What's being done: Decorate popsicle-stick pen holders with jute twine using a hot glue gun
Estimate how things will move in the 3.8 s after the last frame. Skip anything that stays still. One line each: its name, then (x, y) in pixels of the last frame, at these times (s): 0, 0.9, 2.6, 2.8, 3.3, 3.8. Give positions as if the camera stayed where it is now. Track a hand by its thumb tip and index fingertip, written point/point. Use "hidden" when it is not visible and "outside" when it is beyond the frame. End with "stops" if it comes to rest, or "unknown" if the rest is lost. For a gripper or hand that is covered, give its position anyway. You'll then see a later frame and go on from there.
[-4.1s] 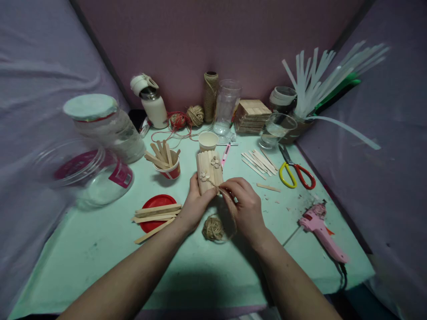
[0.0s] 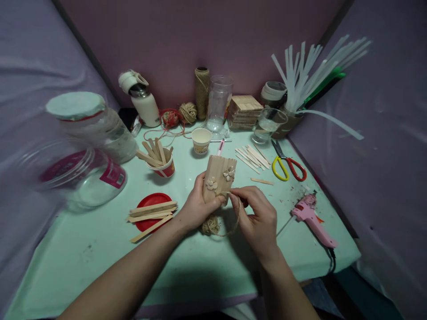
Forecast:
pink hot glue gun: (310, 219) (310, 219) (336, 225) (307, 239) (271, 232) (268, 232)
left hand: (226, 196)/(214, 173) (217, 188)/(212, 172) (217, 190)/(219, 176) (219, 196)/(221, 180) (215, 193)/(218, 172) (217, 197)/(219, 179)
right hand: (233, 196)/(228, 195) (279, 205)/(277, 201) (329, 233)/(312, 214) (299, 251)/(279, 220) (276, 246)/(257, 243) (273, 246)/(254, 246)

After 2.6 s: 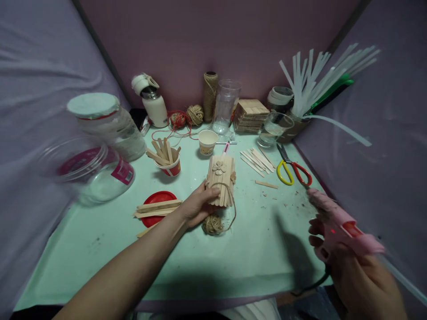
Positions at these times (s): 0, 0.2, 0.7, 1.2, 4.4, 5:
pink hot glue gun: (342, 229) (312, 241) (277, 233) (274, 232) (277, 239) (271, 237)
left hand: (222, 189)/(224, 176) (225, 195)/(226, 181) (221, 192)/(223, 173) (223, 197)/(224, 180) (225, 200)/(220, 176) (229, 200)/(217, 171)
right hand: (334, 238)/(317, 218) (303, 254)/(283, 223) (279, 249)/(260, 244) (277, 248)/(257, 247) (282, 259)/(264, 246) (273, 257)/(262, 236)

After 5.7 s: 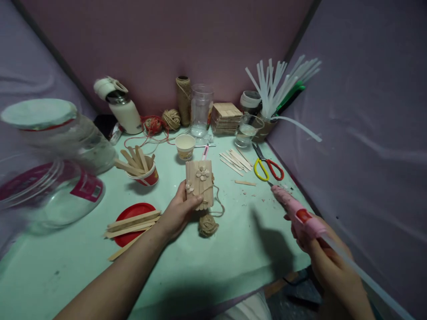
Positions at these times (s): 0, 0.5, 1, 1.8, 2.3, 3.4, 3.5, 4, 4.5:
pink hot glue gun: (298, 214) (294, 201) (292, 205) stops
left hand: (204, 194)/(199, 179) (196, 189)/(198, 178) (195, 187)/(200, 175) (198, 188)/(199, 178) (197, 187)/(199, 177) (205, 195)/(197, 179) (204, 195)/(197, 179) (205, 197)/(193, 178) (212, 207)/(198, 179)
right hand: (300, 231)/(288, 221) (293, 204)/(296, 201) (207, 198)/(202, 198) (206, 197)/(203, 199) (208, 196)/(204, 196) (212, 193)/(209, 189) (219, 186)/(218, 177) (217, 185)/(216, 188) (218, 187)/(217, 196)

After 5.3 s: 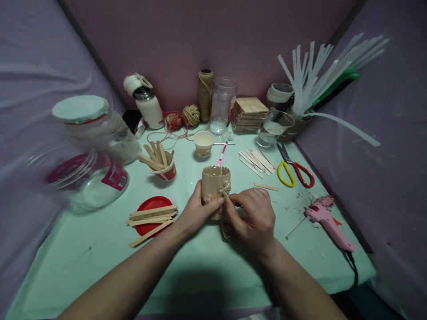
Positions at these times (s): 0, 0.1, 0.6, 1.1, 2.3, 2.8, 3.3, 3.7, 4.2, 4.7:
popsicle-stick pen holder: (216, 190) (215, 190) (214, 189) (214, 190) (216, 192) (217, 192) (215, 192) (213, 190) (207, 186) (207, 185)
left hand: (224, 196)/(216, 182) (223, 196)/(216, 183) (221, 194)/(215, 182) (221, 193)/(215, 183) (218, 193)/(216, 183) (218, 193)/(217, 182) (218, 192)/(216, 181) (214, 190)/(213, 178) (204, 182)/(209, 172) (207, 182)/(208, 172)
right hand: (229, 198)/(227, 202) (228, 199)/(226, 202) (229, 200)/(226, 200) (228, 202)/(223, 197) (232, 200)/(226, 195) (230, 201)/(224, 196) (227, 204)/(221, 196) (226, 207)/(220, 197) (229, 203)/(225, 197) (225, 201)/(223, 193)

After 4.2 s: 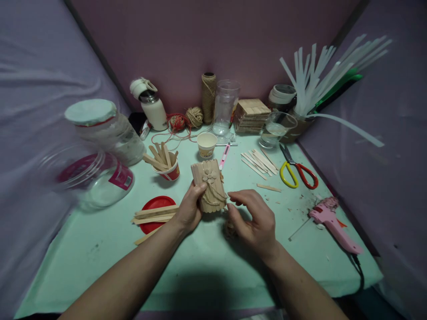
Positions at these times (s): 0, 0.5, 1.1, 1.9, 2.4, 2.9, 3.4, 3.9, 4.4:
popsicle-stick pen holder: (209, 186) (210, 185) (210, 185) (210, 182) (212, 184) (217, 190) (217, 189) (218, 190) (213, 187)
pink hot glue gun: (330, 222) (330, 222) (330, 222) (330, 222) (326, 216) (300, 236) (244, 244) (268, 233) (326, 224)
left hand: (207, 182)/(212, 172) (210, 182)/(211, 172) (214, 185)/(211, 174) (218, 188)/(210, 174) (220, 190)/(213, 174) (226, 197)/(216, 180) (227, 200)/(218, 181) (226, 198)/(218, 181) (221, 191)/(215, 174)
right hand: (232, 203)/(227, 196) (227, 200)/(226, 193) (233, 201)/(231, 196) (289, 206)/(289, 201) (321, 219)/(329, 216) (301, 250)/(283, 229) (254, 263)/(240, 237) (275, 250)/(259, 230) (325, 228)/(329, 222)

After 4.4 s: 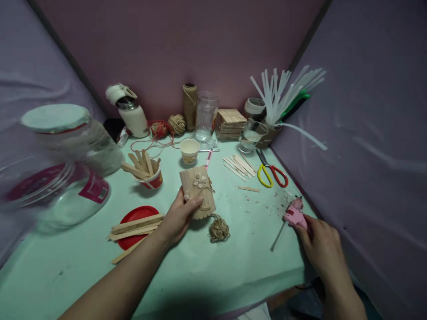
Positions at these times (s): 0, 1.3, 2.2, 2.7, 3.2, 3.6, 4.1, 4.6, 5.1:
popsicle-stick pen holder: (197, 192) (206, 198) (204, 200) (204, 200) (201, 199) (199, 195) (198, 193) (199, 195) (202, 199)
red and yellow scissors: (268, 169) (268, 169) (268, 169) (268, 169) (266, 167) (267, 172) (242, 224) (231, 225) (232, 221)
left hand: (205, 195)/(199, 180) (212, 206)/(207, 186) (207, 198)/(206, 188) (206, 195)/(204, 187) (204, 193)/(202, 185) (198, 188)/(200, 184) (195, 185)/(199, 182) (197, 187)/(201, 184) (204, 191)/(204, 186)
right hand: (296, 221)/(299, 216) (220, 194)/(218, 198) (217, 197)/(215, 203) (238, 189)/(237, 187) (267, 175)/(271, 176) (269, 179)/(274, 182) (240, 238)/(241, 216) (233, 236)/(233, 220) (234, 232)/(235, 218)

